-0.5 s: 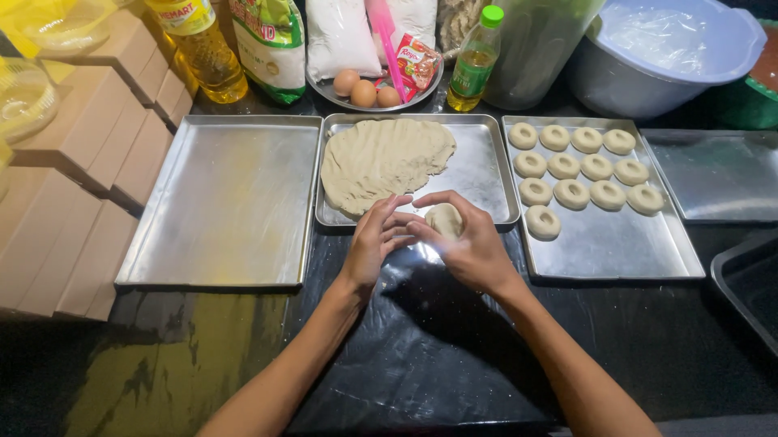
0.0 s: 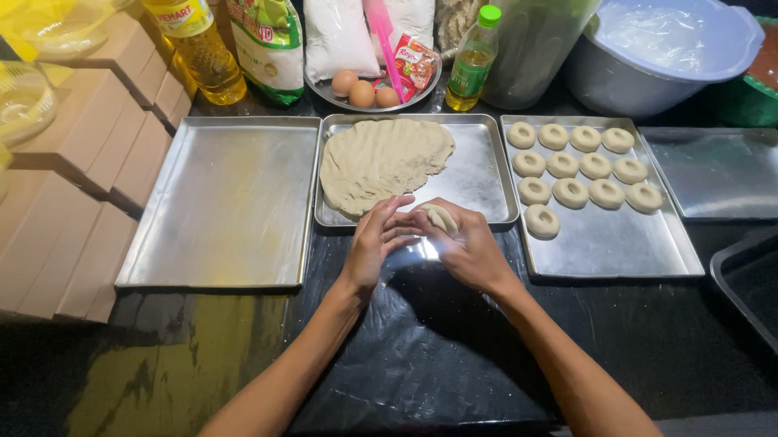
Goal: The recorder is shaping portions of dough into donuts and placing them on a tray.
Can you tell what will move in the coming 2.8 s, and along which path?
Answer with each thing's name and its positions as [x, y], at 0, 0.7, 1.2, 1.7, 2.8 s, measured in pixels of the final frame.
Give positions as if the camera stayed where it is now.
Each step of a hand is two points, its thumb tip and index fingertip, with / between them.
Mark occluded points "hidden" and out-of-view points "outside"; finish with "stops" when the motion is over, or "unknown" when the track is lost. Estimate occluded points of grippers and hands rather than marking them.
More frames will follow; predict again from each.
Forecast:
small dough portion: [438, 218] [433, 226] [425, 221] [426, 231] hidden
left hand: [389, 202]/[413, 200] [386, 200]/[410, 198] [386, 200]/[409, 206] [387, 201]/[414, 202] [397, 204]/[410, 245]
right hand: [417, 217]/[408, 219] [413, 228]/[400, 215] [416, 260]/[404, 202] [408, 234]/[402, 226] [408, 232]/[401, 204]

